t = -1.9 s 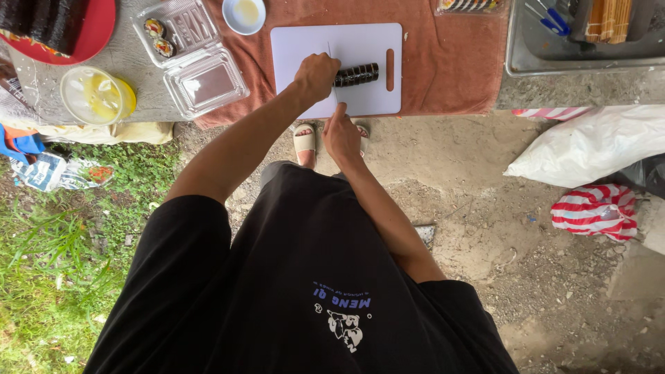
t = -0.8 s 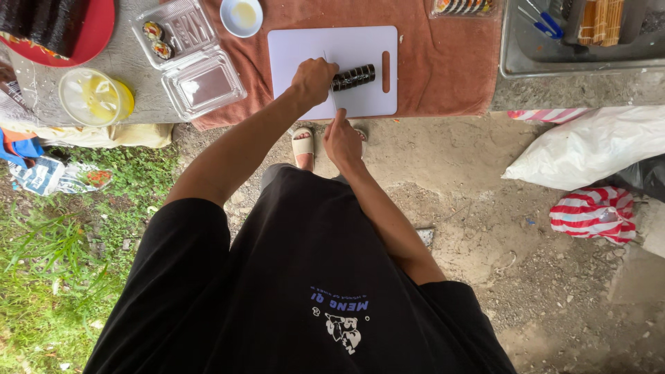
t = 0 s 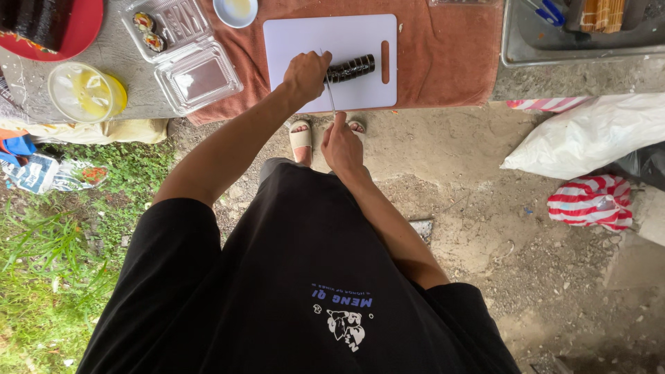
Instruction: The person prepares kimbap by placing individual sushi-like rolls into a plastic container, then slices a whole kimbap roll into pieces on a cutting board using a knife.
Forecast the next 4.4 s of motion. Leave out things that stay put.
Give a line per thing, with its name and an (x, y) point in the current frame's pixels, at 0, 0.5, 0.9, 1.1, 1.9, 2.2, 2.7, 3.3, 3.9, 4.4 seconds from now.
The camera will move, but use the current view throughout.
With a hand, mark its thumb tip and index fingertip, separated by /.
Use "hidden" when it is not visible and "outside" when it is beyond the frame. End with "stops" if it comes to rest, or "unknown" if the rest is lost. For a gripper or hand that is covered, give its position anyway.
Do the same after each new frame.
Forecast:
knife with blue handle: (331, 99) (332, 100) (335, 100) (332, 94) (332, 100) (328, 86) (329, 91) (327, 82) (325, 91) (329, 98)
left hand: (316, 84)/(321, 62) (315, 81)/(318, 70) (316, 75)/(320, 68) (315, 78)/(319, 70) (315, 80)/(320, 73) (315, 81)/(320, 74) (317, 82)/(321, 74) (317, 86)/(320, 76) (316, 93)/(327, 50) (313, 82)/(319, 72)
right hand: (329, 130)/(338, 121) (330, 131)/(340, 121) (332, 131)/(342, 122) (329, 125)/(340, 114) (329, 130)/(340, 118) (325, 114)/(335, 102) (325, 119)/(334, 107) (324, 109)/(333, 101) (323, 128)/(333, 116) (328, 128)/(337, 120)

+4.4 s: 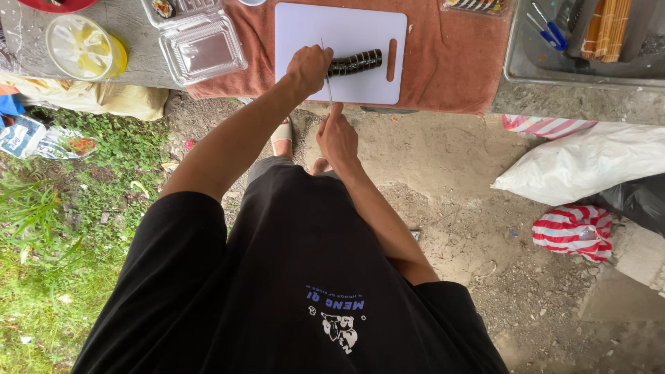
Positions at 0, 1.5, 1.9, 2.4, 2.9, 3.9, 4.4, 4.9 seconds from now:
left hand: (315, 71)/(321, 61) (314, 69)/(320, 63) (312, 68)/(319, 65) (315, 70)/(321, 66) (313, 71)/(320, 62) (307, 71)/(327, 37) stops
right hand: (325, 119)/(336, 111) (322, 112)/(334, 99) (324, 118)/(336, 101) (326, 127)/(338, 112) (322, 105)/(333, 96) (325, 119)/(333, 114) stops

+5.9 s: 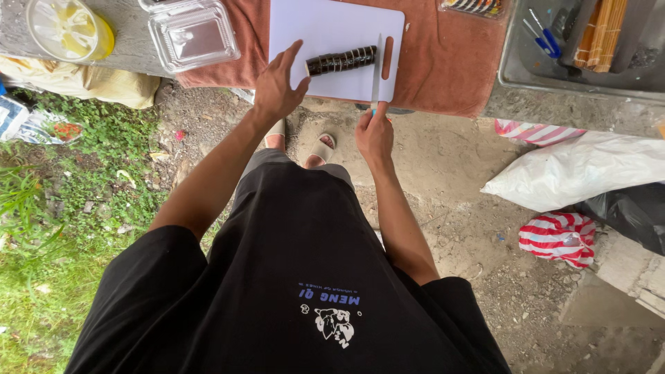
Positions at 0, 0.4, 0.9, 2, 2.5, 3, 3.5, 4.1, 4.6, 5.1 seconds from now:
knife with blue handle: (376, 83) (380, 83) (379, 78) (368, 80) (364, 80) (360, 83) (354, 86) (348, 90) stops
sliced kimbap roll: (342, 61) (342, 61) (342, 61) (342, 61) (342, 61) (342, 61) (342, 61) (342, 61) (387, 50) (390, 51)
left hand: (307, 79)/(296, 39) (302, 81)/(286, 45) (307, 82)/(291, 49) (308, 82)/(291, 51) (311, 83)/(294, 52) (310, 85)/(295, 55) (310, 87)/(296, 58) (323, 77)/(323, 40) (333, 72)/(338, 42) (332, 68)/(333, 63)
right hand: (368, 112)/(380, 98) (373, 112)/(383, 100) (374, 109)/(384, 98) (366, 111)/(379, 89) (363, 113)/(374, 94) (359, 115)/(368, 101) (354, 117)/(364, 101) (347, 118)/(354, 111) (346, 119)/(354, 116) (347, 122)/(355, 117)

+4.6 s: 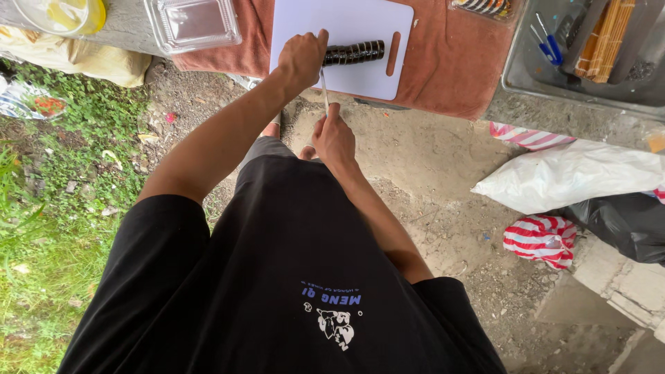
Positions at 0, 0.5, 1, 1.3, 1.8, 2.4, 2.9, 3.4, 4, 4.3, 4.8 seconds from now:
knife with blue handle: (324, 89) (327, 91) (326, 93) (326, 92) (326, 94) (326, 85) (328, 88) (329, 90) (328, 88) (325, 77) (322, 75)
left hand: (311, 68)/(317, 36) (311, 63)/(312, 58) (311, 62)/(314, 58) (310, 62)/(314, 57) (311, 64)/(314, 60) (309, 63)/(315, 56) (311, 61)/(316, 55) (308, 61)/(313, 53) (313, 62)/(319, 53) (313, 63)/(317, 53) (308, 55)/(317, 32)
right hand: (321, 117)/(330, 115) (322, 120)/(331, 116) (322, 121)/(330, 117) (322, 122)/(330, 118) (321, 123)/(330, 120) (319, 117)/(330, 109) (322, 122)/(334, 110) (324, 125)/(335, 113) (323, 120)/(335, 109) (319, 106)/(331, 92) (320, 102)/(331, 88)

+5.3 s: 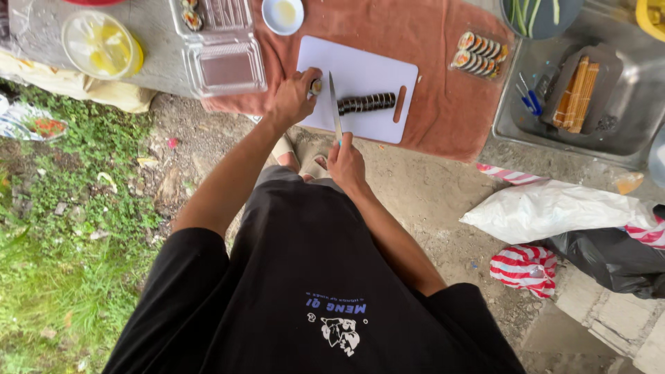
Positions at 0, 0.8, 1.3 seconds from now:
knife with blue handle: (336, 114) (364, 52) (373, 52)
sliced kimbap roll: (367, 103) (362, 86) (358, 84)
kimbap end piece: (316, 86) (309, 57) (309, 57)
left hand: (314, 96)/(319, 69) (336, 111)/(333, 75) (345, 102)/(342, 71)
right hand: (335, 142)/(343, 136) (393, 64)/(382, 47) (366, 97)/(358, 72)

